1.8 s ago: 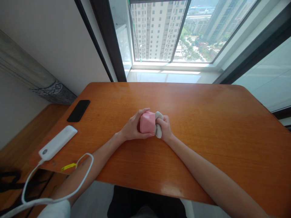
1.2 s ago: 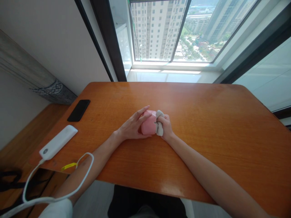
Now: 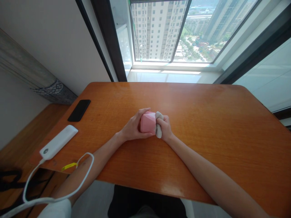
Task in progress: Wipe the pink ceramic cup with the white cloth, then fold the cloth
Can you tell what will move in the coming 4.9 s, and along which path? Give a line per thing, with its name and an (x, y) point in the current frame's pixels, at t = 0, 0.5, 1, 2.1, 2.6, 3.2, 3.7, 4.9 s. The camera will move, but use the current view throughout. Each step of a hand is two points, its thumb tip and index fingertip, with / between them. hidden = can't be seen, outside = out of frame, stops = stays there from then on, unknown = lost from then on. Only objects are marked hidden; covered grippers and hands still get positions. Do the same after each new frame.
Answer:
left hand: (152, 136)/(150, 110) (150, 143)/(150, 112) (151, 131)/(149, 111) (149, 134)/(147, 108) (153, 139)/(153, 114) (151, 143)/(151, 115) (150, 130)/(149, 111) (151, 141)/(149, 111)

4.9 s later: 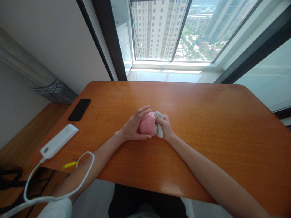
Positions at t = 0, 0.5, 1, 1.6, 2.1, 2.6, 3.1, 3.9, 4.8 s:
left hand: (151, 140)/(150, 110) (154, 134)/(152, 111) (152, 142)/(153, 116) (150, 128)/(149, 110) (154, 137)/(154, 116) (147, 130)/(149, 110) (151, 128)/(151, 112) (153, 135)/(153, 115) (153, 131)/(152, 114)

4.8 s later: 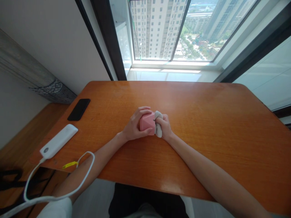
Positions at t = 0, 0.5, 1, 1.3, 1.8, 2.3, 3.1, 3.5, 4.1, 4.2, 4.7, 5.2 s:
left hand: (152, 130)/(152, 113) (151, 139)/(152, 114) (151, 123)/(150, 113) (150, 134)/(150, 111) (149, 118)/(150, 111) (152, 133)/(155, 119) (150, 131)/(154, 119) (149, 118)/(152, 114) (151, 132)/(156, 123) (150, 128)/(155, 121) (145, 108)/(150, 114) (150, 131)/(154, 120)

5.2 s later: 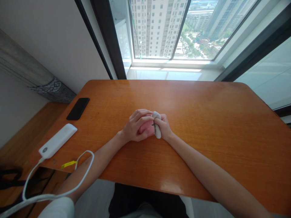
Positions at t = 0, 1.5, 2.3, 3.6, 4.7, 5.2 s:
left hand: (150, 130)/(154, 120) (143, 114)/(148, 110) (142, 113)/(147, 109) (148, 118)/(151, 112) (148, 112)/(151, 113) (147, 129)/(152, 117)

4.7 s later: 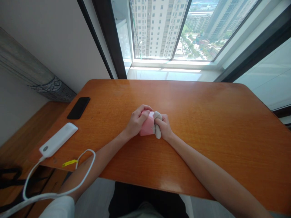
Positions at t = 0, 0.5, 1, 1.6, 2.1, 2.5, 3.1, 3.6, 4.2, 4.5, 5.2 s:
left hand: (149, 111)/(152, 112) (149, 128)/(153, 117) (146, 108)/(151, 113) (149, 113)/(152, 113) (151, 127)/(154, 116) (146, 108)/(149, 108) (150, 124)/(154, 115) (147, 119)/(151, 111) (147, 109)/(151, 110) (151, 129)/(153, 113) (146, 116)/(150, 109)

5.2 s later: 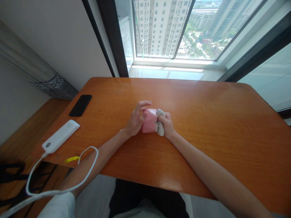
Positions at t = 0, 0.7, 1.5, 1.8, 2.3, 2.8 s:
white cloth: (160, 123) (160, 124) (155, 128) (155, 126) (151, 131) (168, 113)
left hand: (148, 115)/(152, 107) (149, 115)/(153, 108) (147, 114)/(154, 113) (146, 124)/(151, 113) (148, 122)/(154, 116) (146, 115)/(150, 111)
right hand: (155, 118)/(158, 123) (155, 120)/(157, 125) (152, 129)/(154, 136) (153, 124)/(155, 132) (151, 130)/(152, 134) (172, 110)/(170, 117)

